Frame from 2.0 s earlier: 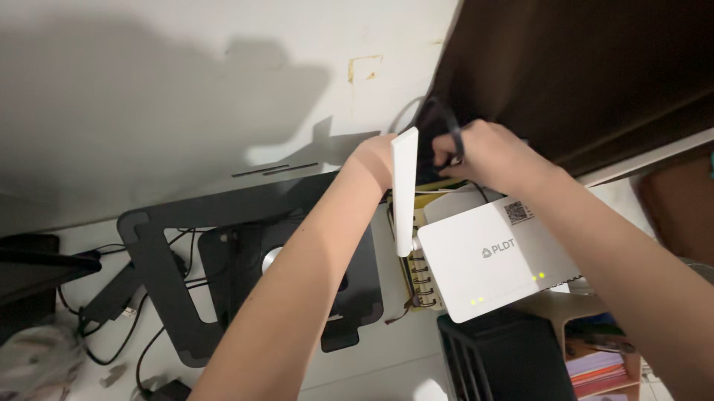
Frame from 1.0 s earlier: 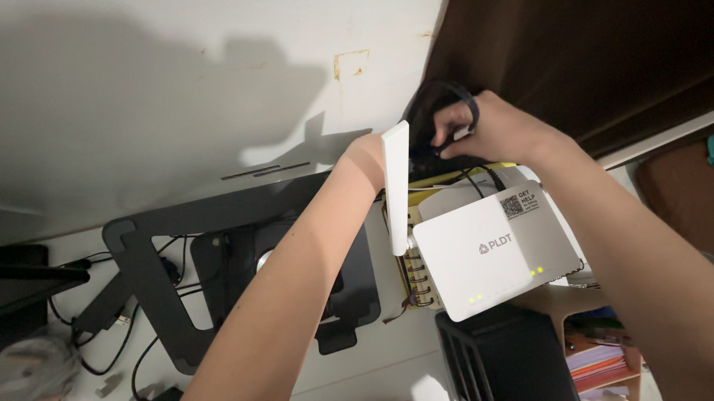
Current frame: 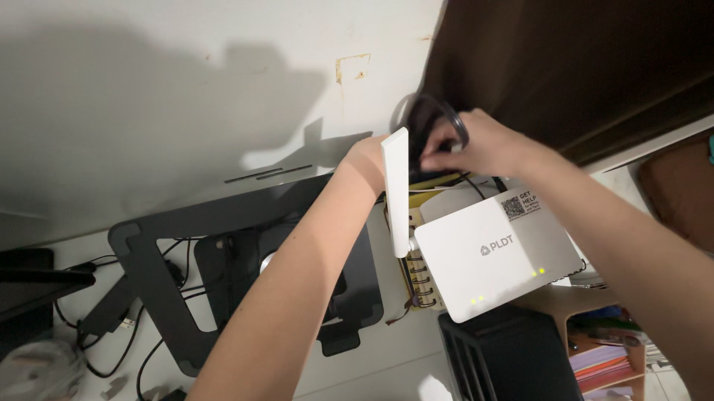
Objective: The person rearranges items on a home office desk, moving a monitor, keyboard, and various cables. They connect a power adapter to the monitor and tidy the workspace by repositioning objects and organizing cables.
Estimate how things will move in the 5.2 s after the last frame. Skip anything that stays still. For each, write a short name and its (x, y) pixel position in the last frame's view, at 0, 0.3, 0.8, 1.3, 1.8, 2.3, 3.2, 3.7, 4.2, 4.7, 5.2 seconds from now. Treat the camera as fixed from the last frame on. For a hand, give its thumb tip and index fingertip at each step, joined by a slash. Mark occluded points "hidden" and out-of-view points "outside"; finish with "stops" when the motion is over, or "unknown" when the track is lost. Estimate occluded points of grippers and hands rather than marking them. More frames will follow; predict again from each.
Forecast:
thick black power cord with plug: (451, 114) (448, 120) (441, 181) (432, 218) (443, 214) (451, 200) (452, 199) (441, 193) (439, 197) (434, 198) (432, 190)
left hand: (400, 157)/(399, 155) (401, 157)/(398, 156) (402, 164)/(398, 160) (396, 170)/(391, 165) (400, 179)/(393, 167) (395, 171)/(392, 164) (401, 162)/(399, 163) (396, 167)/(395, 166) (392, 169)/(394, 167) (401, 170)/(393, 169) (399, 169)/(396, 170)
right hand: (428, 173)/(426, 160) (439, 164)/(435, 154) (439, 170)/(433, 164) (444, 182)/(421, 181) (443, 182)/(426, 184) (438, 181)/(431, 181) (432, 180)/(435, 167) (425, 183)/(434, 175) (420, 185)/(439, 179) (431, 183)/(436, 178) (428, 180)/(437, 170)

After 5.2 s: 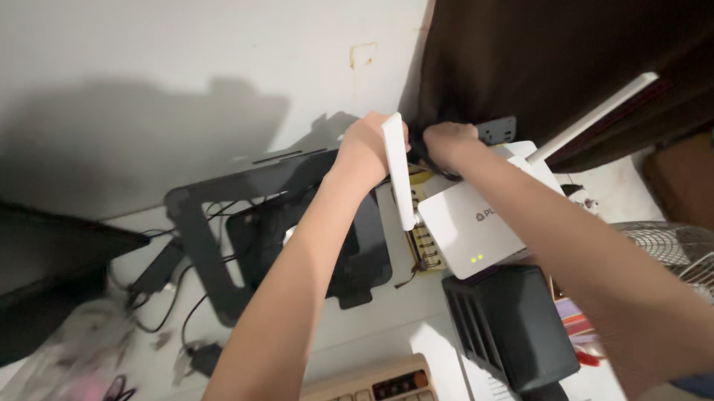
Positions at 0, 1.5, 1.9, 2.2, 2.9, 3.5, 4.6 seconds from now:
black power adapter: (206, 359) (206, 359) (206, 359) (206, 359) (222, 332) (163, 273) (74, 214)
dark gray laptop stand: (279, 232) (307, 228) (280, 238) (294, 231) stops
left hand: (404, 140)/(401, 142) (234, 346)/(232, 332) (232, 328)/(217, 304) (197, 299)/(184, 266) (253, 337)/(236, 287) (207, 279)/(183, 238) (174, 202)/(135, 161)
right hand: (431, 157)/(439, 149) (281, 254)/(268, 237) (262, 256)/(271, 251) (310, 216)/(309, 226) (305, 205)/(304, 211) (289, 215)/(293, 207) (191, 181)/(136, 140)

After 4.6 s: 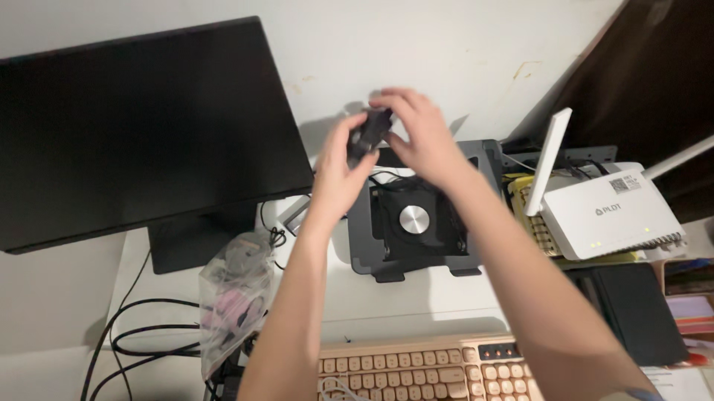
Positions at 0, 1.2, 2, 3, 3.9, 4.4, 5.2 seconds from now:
black power adapter: (371, 130) (702, 36) (619, 113) (572, 128) (543, 130) (539, 132) (575, 125)
left hand: (375, 153)/(364, 115) (564, 69)/(566, 65) (529, 100)/(542, 89) (517, 122)/(522, 115) (524, 123)/(517, 128) (519, 123)/(510, 132) (541, 124)/(542, 105)
right hand: (388, 140)/(374, 98) (641, 45)/(654, 15) (595, 121)/(593, 108) (554, 151)/(562, 129) (527, 161)/(532, 134) (528, 158)/(528, 133) (554, 137)/(553, 115)

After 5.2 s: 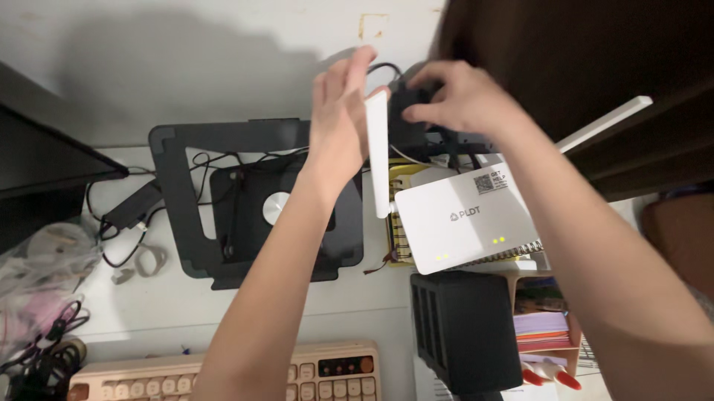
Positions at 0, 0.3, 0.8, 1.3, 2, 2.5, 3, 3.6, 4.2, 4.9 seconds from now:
black power adapter: (408, 109) (394, 118) (400, 116) (397, 121) (416, 124) (415, 113) (416, 111) (417, 111) (412, 119) (413, 117)
left hand: (383, 104)/(383, 78) (376, 114)/(380, 99) (381, 119)/(385, 108) (387, 152)/(385, 128) (398, 149)/(384, 127) (399, 140)/(390, 125) (403, 142)/(391, 122) (396, 125)/(391, 122) (393, 142)/(388, 135) (395, 137)/(385, 129)
right hand: (407, 120)/(416, 89) (381, 140)/(390, 109) (395, 139)/(400, 107) (395, 139)/(393, 103) (423, 156)/(414, 116) (407, 122)/(401, 113) (410, 110)/(401, 106) (419, 137)/(405, 107) (410, 138)/(395, 118) (408, 138)/(395, 108)

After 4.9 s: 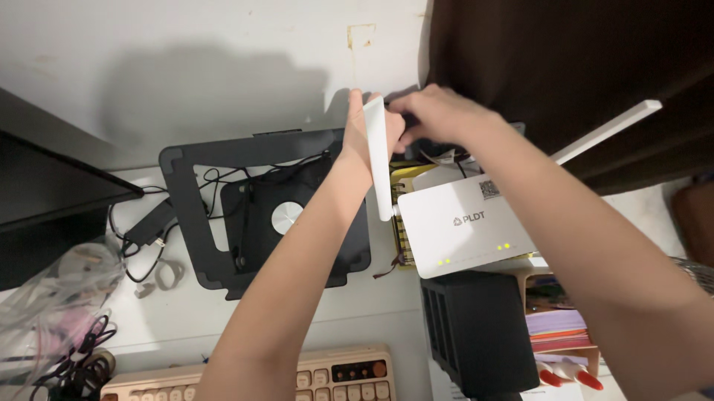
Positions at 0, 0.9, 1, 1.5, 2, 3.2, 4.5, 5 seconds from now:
black power adapter: (409, 123) (407, 123) (406, 124) (406, 133) (399, 139) (397, 139) (392, 133) (389, 138)
left hand: (393, 144)/(382, 136) (386, 129)/(385, 124) (388, 131)/(384, 127) (385, 136)/(385, 140) (384, 139)/(384, 139) (395, 255)/(390, 227) (427, 278)/(404, 231) (413, 265)/(398, 216)
right hand: (405, 144)/(391, 115) (404, 139)/(397, 118) (401, 139)/(397, 119) (410, 154)/(391, 122) (409, 153)/(389, 129) (405, 156)/(412, 138) (395, 151)/(403, 121) (391, 155)/(402, 125)

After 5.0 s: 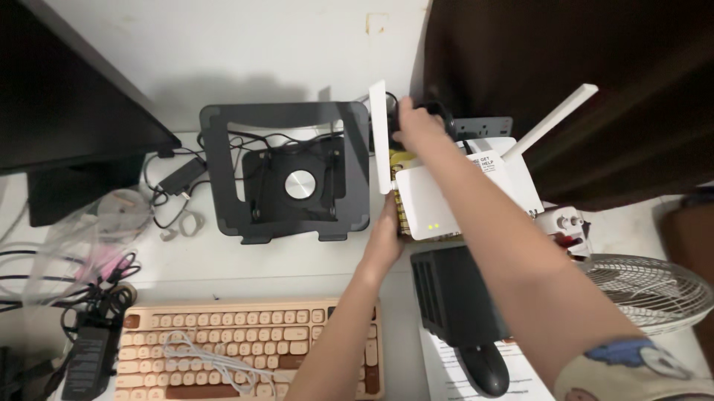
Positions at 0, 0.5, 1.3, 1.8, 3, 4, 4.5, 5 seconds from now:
black power adapter: (396, 121) (401, 114) (403, 121) (401, 119) hidden (375, 131) stops
dark gray laptop stand: (288, 173) (288, 173) (288, 173) (288, 173) (288, 173) (317, 174) (311, 176) (307, 175)
left hand: (407, 231)/(397, 186) (421, 232)/(401, 186) (417, 229)/(400, 192) (411, 237)/(395, 196) (403, 232)/(389, 182) (256, 248)/(242, 217) (251, 231)/(226, 191) (219, 185)/(224, 163)
right hand: (397, 137)/(408, 111) (396, 132)/(408, 110) (399, 139)/(412, 106) (398, 131)/(390, 103) (402, 150)/(409, 129) (288, 239)/(293, 228) (290, 238)/(293, 228) (283, 241)/(287, 229)

